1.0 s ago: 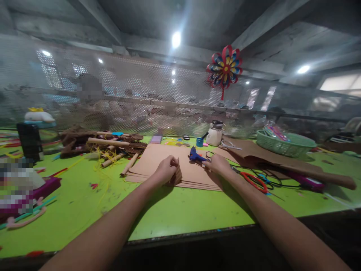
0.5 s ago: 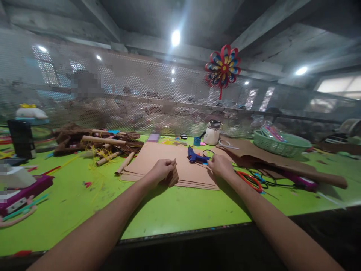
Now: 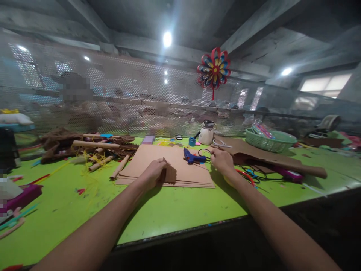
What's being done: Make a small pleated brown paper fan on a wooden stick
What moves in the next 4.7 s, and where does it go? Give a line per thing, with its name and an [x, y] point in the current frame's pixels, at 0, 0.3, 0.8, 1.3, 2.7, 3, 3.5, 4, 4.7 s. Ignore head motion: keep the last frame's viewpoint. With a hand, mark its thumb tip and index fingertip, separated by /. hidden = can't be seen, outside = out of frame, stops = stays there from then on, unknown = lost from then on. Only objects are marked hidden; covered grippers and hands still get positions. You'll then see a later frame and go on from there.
blue hot glue gun: [191, 157] [191, 157] [188, 157] [194, 150] stops
pleated brown paper piece: [200, 166] [200, 166] [200, 166] [200, 166] [186, 155] [186, 158] [185, 159] stops
narrow folded brown paper strip: [167, 172] [165, 171] [163, 166] [174, 153] [172, 153] [173, 155] [171, 155] [169, 155] hidden
right hand: [215, 156]/[214, 155] [213, 156]/[213, 158] [201, 162]/[199, 161] [200, 157]/[199, 155] [180, 163]/[179, 166] [179, 166]/[180, 172] [179, 165]/[179, 168] [180, 162]/[182, 167] [178, 165]/[182, 167]

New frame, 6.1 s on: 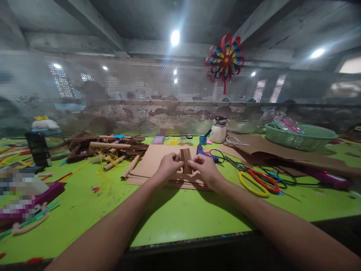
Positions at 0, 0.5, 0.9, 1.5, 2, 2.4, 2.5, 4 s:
left hand: [184, 164]/[180, 163] [186, 162]/[183, 166] [186, 165]/[187, 168] [187, 160]/[186, 162] [187, 162]/[184, 164] [185, 158]/[180, 162] [184, 157]/[179, 161] [183, 147]/[188, 159]
right hand: [188, 162]/[192, 165] [187, 163]/[191, 166] [185, 164]/[190, 167] [189, 160]/[194, 163] [187, 162]/[191, 165] [193, 157]/[199, 161] [195, 156]/[200, 159] [191, 161]/[191, 166]

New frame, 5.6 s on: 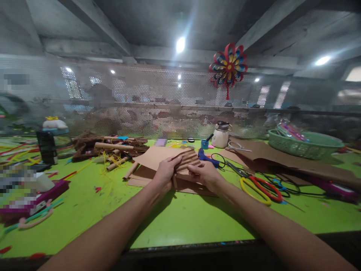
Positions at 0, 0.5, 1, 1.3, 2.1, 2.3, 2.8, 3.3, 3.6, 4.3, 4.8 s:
scissors with yellow and red handles: [253, 184] [253, 184] [247, 181] [247, 177] [181, 177] [185, 178] [186, 178] [186, 178] [186, 178] [188, 177] [189, 177]
pleated brown paper piece: [188, 160] [186, 156] [184, 154] [181, 153] [171, 138] [176, 140] [175, 140] [174, 141] [174, 140] [177, 143] [177, 144]
narrow folded brown paper strip: [175, 181] hidden hidden hidden [161, 166] [164, 168] [164, 169] [164, 169] [164, 169] [166, 172] [168, 173]
left hand: [184, 158]/[186, 155] [183, 155]/[183, 160] [179, 152]/[180, 155] [176, 150]/[177, 156] [164, 137]/[168, 146] [168, 139]/[171, 144] [168, 140]/[171, 146] [166, 139]/[168, 148] [166, 139]/[169, 148] [172, 143]/[173, 151] [171, 144]/[172, 154]
right hand: [189, 166]/[192, 169] [192, 160]/[194, 167] [258, 190]/[248, 179] [252, 182]/[247, 176] [172, 171]/[177, 169] [177, 173]/[180, 168] [179, 171]/[181, 170] [179, 172]/[180, 172] [179, 172]/[181, 173] [182, 169]/[183, 172] [182, 169]/[182, 172]

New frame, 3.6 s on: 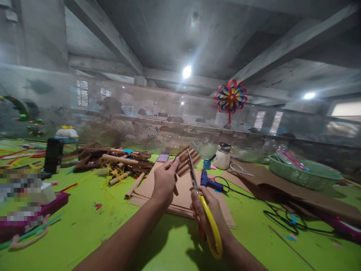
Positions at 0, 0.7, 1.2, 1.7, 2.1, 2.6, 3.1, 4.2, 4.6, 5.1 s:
scissors with yellow and red handles: [200, 201] [202, 201] [203, 200] [205, 199] [205, 199] [208, 200] [208, 200] hidden [259, 200] [259, 200]
pleated brown paper piece: [187, 160] [190, 163] [190, 164] [195, 167] [195, 168] [195, 168] [192, 170] [196, 182] [198, 189] [203, 194]
narrow folded brown paper strip: [175, 189] [178, 193] [179, 194] [184, 200] [184, 200] [183, 199] [183, 200] [183, 202] hidden hidden
left hand: [180, 158]/[181, 167] [185, 163]/[185, 171] [184, 163]/[184, 173] [188, 167]/[187, 179] [188, 168]/[186, 180] [187, 169]/[185, 180] [187, 169]/[187, 179] [196, 180]/[191, 187] [201, 186]/[198, 194] [203, 194]/[204, 186]
right hand: [191, 193]/[190, 194] [194, 191]/[192, 194] [194, 191]/[192, 194] [197, 187]/[194, 190] stops

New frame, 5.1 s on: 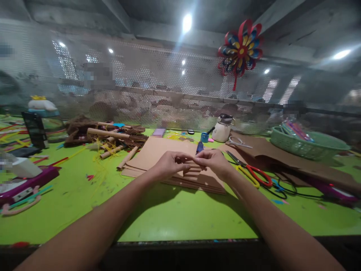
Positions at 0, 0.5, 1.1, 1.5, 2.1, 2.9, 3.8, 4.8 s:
pleated brown paper piece: [192, 167] [189, 167] [193, 170] [192, 158] [191, 161] [191, 160] [190, 158] [194, 158]
left hand: [191, 166]/[194, 159] [189, 162]/[190, 162] [191, 166]/[188, 172] [187, 161]/[189, 167] [191, 167]/[190, 173] [194, 167]/[196, 173] [191, 166]/[191, 171] [196, 166]/[193, 171]

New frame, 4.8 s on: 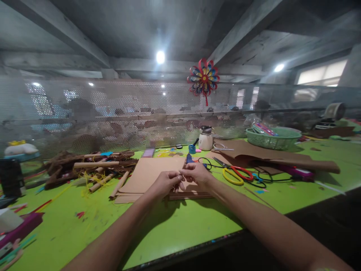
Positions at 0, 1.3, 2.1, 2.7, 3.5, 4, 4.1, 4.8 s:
pleated brown paper piece: [183, 170] [183, 173] [180, 184] [175, 166] [179, 169] [181, 173] [182, 173] [184, 171]
narrow folded brown paper strip: hidden [168, 199] [166, 178] hidden hidden hidden hidden hidden
left hand: [186, 177]/[184, 182] [184, 174]/[184, 180] [164, 164]/[171, 159] [172, 165]/[171, 158] [178, 171]/[181, 174] [181, 178]/[186, 179] [182, 178]/[186, 179] [186, 176]/[187, 179]
right hand: [180, 172]/[186, 174] [183, 164]/[180, 170] [171, 190]/[180, 191] [178, 172]/[181, 178] [181, 170]/[183, 172] [177, 175]/[182, 179] [177, 175]/[182, 180] [180, 171]/[185, 175]

